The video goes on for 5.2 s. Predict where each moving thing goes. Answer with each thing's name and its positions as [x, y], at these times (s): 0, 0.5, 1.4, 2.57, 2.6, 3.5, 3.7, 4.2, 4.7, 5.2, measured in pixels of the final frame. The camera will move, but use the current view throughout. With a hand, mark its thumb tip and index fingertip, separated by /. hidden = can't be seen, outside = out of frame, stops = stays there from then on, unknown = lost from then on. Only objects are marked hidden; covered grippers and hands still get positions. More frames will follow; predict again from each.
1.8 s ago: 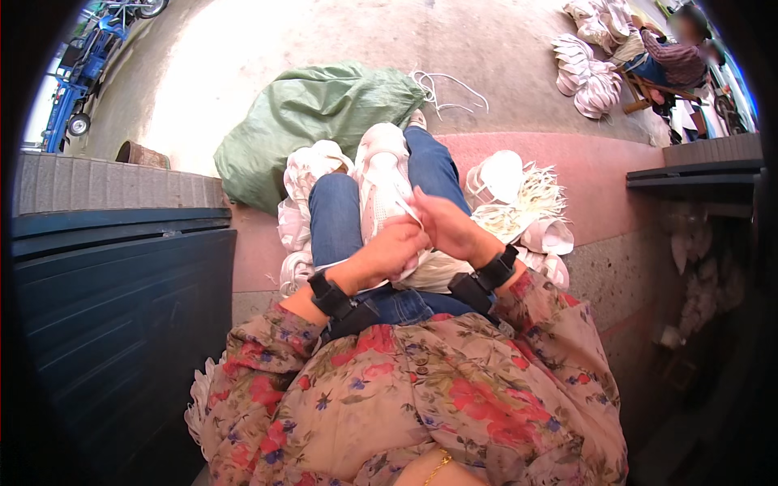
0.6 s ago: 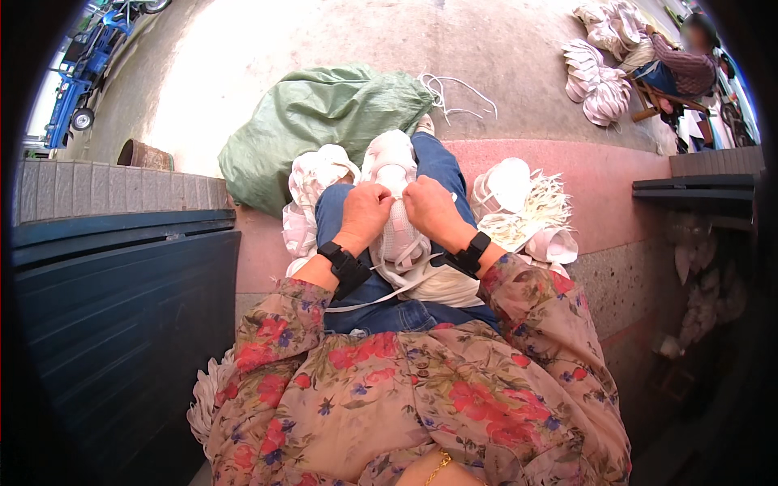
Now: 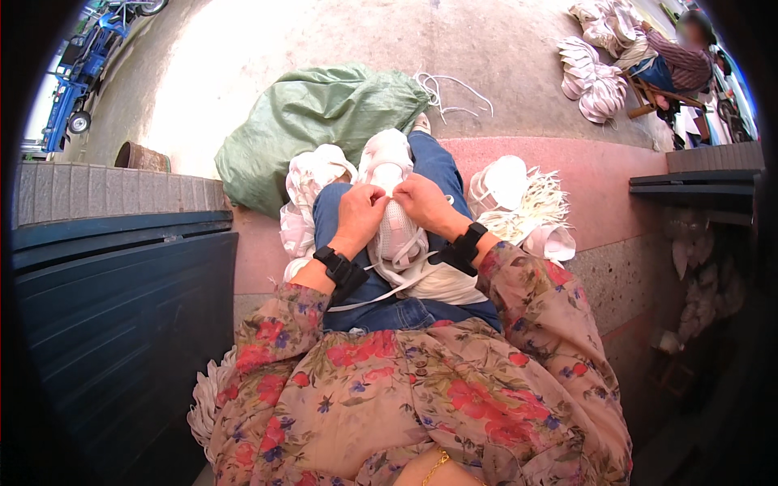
white flat shoelace: [390, 198] [387, 191] [362, 199] [411, 204] [413, 209] [403, 196] [408, 194] [403, 195] [391, 195] [405, 192]
left hand: [386, 200]/[382, 197] [383, 200]/[380, 195] [226, 175]/[226, 174] [122, 145]/[131, 141] [97, 157]/[104, 151] [382, 195]/[384, 205] [399, 195]/[401, 202] [395, 192]/[400, 199] [376, 191]/[377, 185] [408, 207]/[393, 207]
right hand: [400, 194]/[401, 199] [398, 195]/[390, 185] [423, 225]/[426, 216] [688, 225]/[687, 215] [688, 223]/[688, 214] [432, 211]/[422, 206] [421, 209]/[420, 211] [416, 193]/[416, 196] [408, 195]/[413, 193] [414, 208]/[414, 204]

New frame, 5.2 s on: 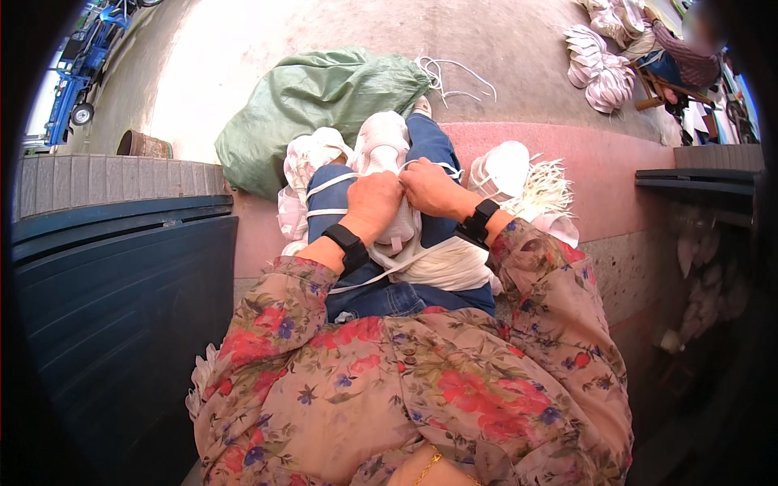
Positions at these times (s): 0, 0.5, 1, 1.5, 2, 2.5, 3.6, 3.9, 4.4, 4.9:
white flat shoelace: [399, 174] [399, 176] [382, 181] [406, 178] [415, 212] [365, 182] [377, 178] [372, 183] [378, 193] [424, 176]
pale pink sneaker: [389, 186] [394, 186] [386, 189] [386, 188] [386, 187] [378, 193] [372, 194] [367, 196] [360, 195] [360, 195]
left hand: [402, 190]/[387, 189] [393, 189]/[387, 191] [369, 218]/[372, 216] [383, 171]/[384, 176] [387, 160]/[384, 161] [359, 191]/[359, 197] [376, 196]/[365, 190] [366, 198]/[370, 191] [377, 212]/[382, 198] [428, 203]/[429, 198]
right hand: [407, 191]/[408, 186] [409, 188]/[406, 183] [427, 231]/[421, 231] [527, 165]/[520, 161] [439, 259]/[447, 264] [375, 184]/[382, 174] [381, 187]/[384, 201] [377, 191]/[384, 194] [392, 210]/[399, 213] [431, 172]/[421, 175]

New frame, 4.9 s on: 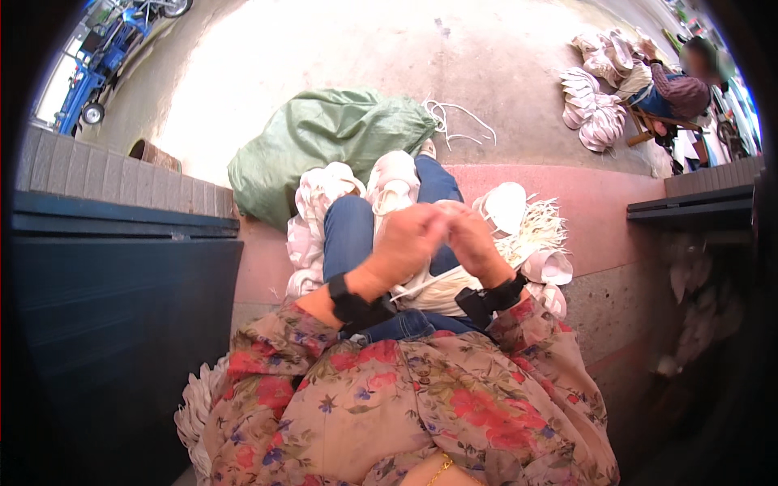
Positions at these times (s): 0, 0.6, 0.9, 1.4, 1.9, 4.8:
white flat shoelace: [440, 209] [406, 208] [405, 213] [430, 223] [443, 226] [404, 216]
pale pink sneaker: [394, 200] [394, 200] [394, 200] [394, 200] [397, 217] [402, 222]
left hand: [445, 232]/[445, 228] [396, 217]/[399, 208] [396, 215]/[399, 209] [378, 194]/[375, 198] [389, 205]/[387, 196] [185, 120]/[189, 114]
right hand: [445, 206]/[436, 209] [409, 203]/[400, 199] [411, 206]/[404, 208] [558, 209]/[549, 211] [729, 270]/[720, 274] [725, 110]/[720, 109]

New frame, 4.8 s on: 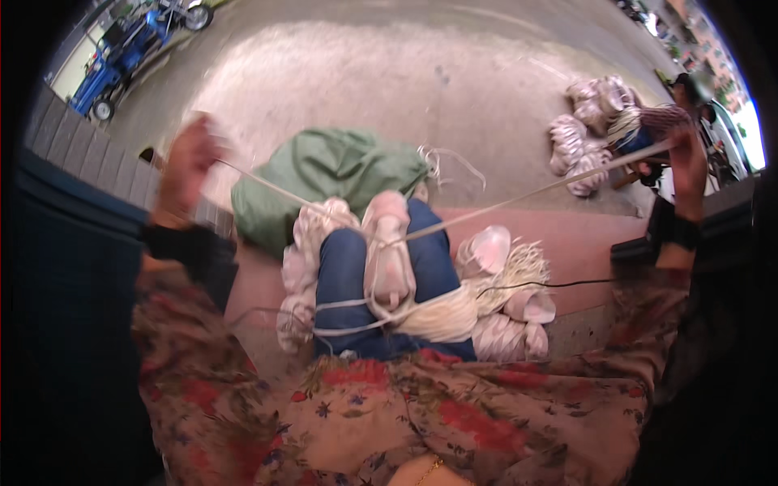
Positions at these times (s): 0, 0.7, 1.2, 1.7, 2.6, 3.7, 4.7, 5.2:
white flat shoelace: [389, 243] [384, 251] [382, 251] [383, 251] [394, 254] [428, 253] [368, 254] [394, 245]
left hand: [203, 141]/[206, 137] [360, 253]/[363, 248] [357, 262]/[353, 264] [370, 262]/[365, 260] [387, 237]/[384, 238] [391, 256]/[388, 248] [340, 265]/[344, 252] [356, 255]/[353, 251]
right hand: [690, 133]/[684, 132] [410, 258]/[410, 260] [404, 262]/[405, 262] [400, 259]/[401, 258] [405, 263]/[403, 260] unknown

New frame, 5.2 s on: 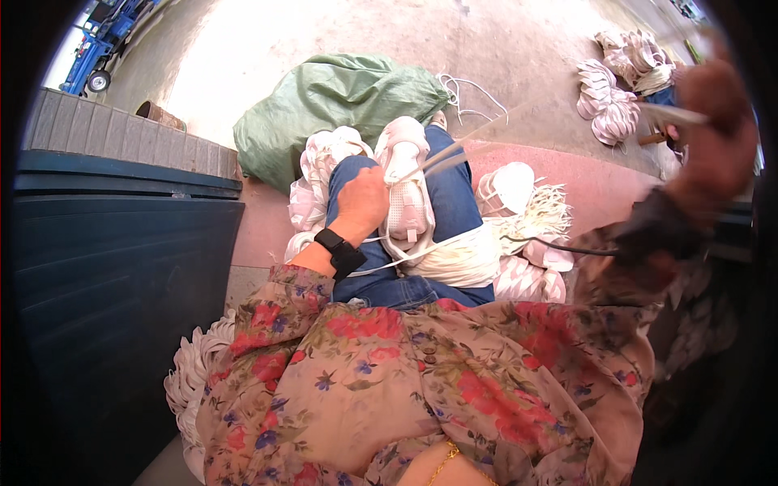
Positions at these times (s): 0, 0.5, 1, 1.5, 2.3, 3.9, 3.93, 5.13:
white flat shoelace: [419, 170] [460, 130] [401, 181] [405, 184] [406, 181] [411, 182] [409, 177] [390, 183]
left hand: [376, 179]/[373, 175] [408, 149]/[412, 158] [188, 137]/[197, 131] [383, 200]/[385, 200] [387, 194]/[385, 198] [420, 165]/[418, 165] [420, 161]/[419, 160] [376, 181]/[376, 173]

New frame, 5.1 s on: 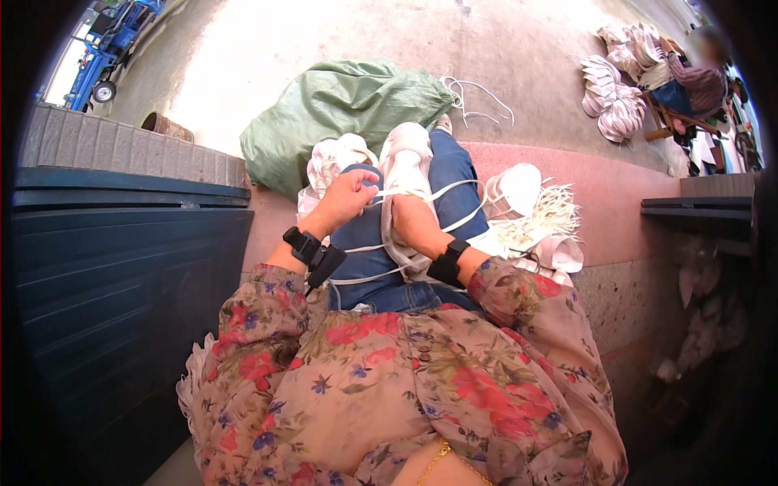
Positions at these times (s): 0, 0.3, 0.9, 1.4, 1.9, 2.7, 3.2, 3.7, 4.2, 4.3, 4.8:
white flat shoelace: [391, 192] [397, 196] [443, 208] [446, 209] [369, 212] [405, 199] [409, 200] [402, 200] [428, 173] [426, 166] [373, 141]
left hand: [377, 191]/[377, 183] [379, 191]/[380, 184] [402, 198]/[403, 199] [404, 212]/[403, 207] [130, 162]/[141, 164] [394, 218]/[388, 221] [405, 205]/[405, 213] [396, 210]/[392, 204] [416, 196]/[417, 185] [421, 149]/[426, 157] [314, 44]/[328, 48]
right hand: [395, 205]/[394, 205] [416, 218]/[415, 227] [691, 239]/[691, 244] [682, 246]/[682, 234] [438, 211]/[442, 196] [439, 226]/[444, 231] [422, 208]/[421, 192] [413, 204]/[414, 192] [462, 133]/[451, 141] [459, 137]/[451, 149] [420, 203]/[420, 201]

